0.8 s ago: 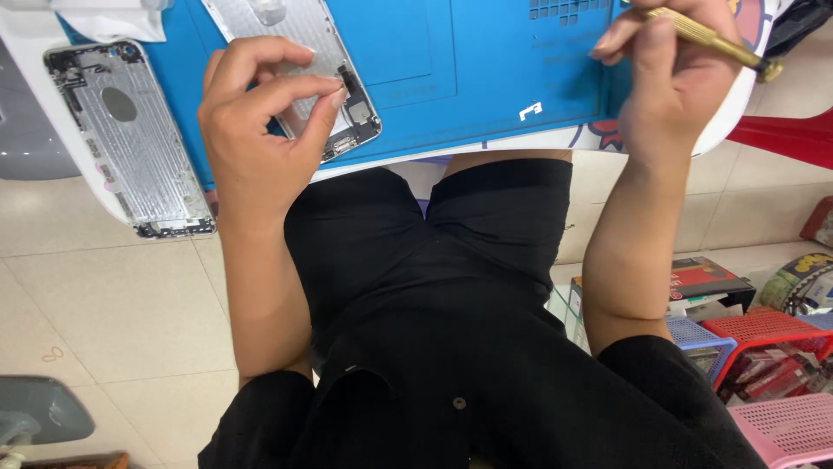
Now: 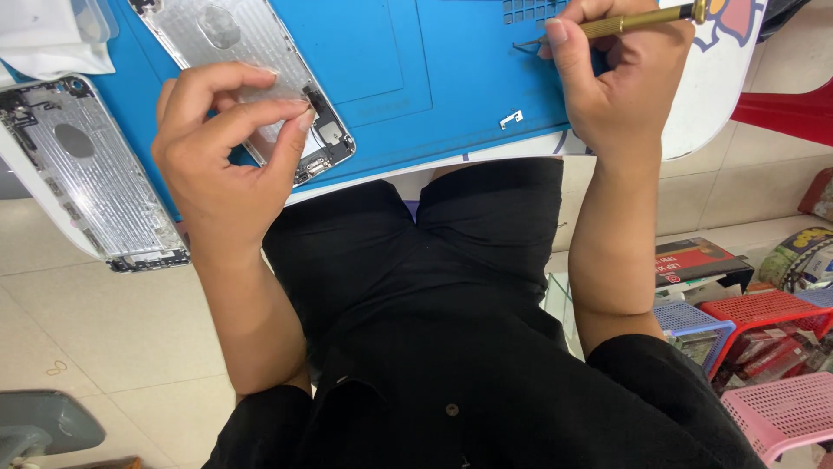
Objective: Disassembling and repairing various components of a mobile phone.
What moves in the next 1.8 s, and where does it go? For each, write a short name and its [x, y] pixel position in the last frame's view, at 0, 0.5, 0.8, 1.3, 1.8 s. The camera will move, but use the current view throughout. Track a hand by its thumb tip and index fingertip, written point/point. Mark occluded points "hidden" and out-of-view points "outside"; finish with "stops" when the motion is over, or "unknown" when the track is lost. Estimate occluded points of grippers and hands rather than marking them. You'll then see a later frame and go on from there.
gold precision screwdriver: [617, 25] [607, 25] [598, 51] [407, 59] [368, 52]
right hand: [559, 23]/[556, 39] [557, 32]/[561, 42] [538, 46]/[538, 49] [357, 71]/[363, 68] [334, 51]/[339, 67]

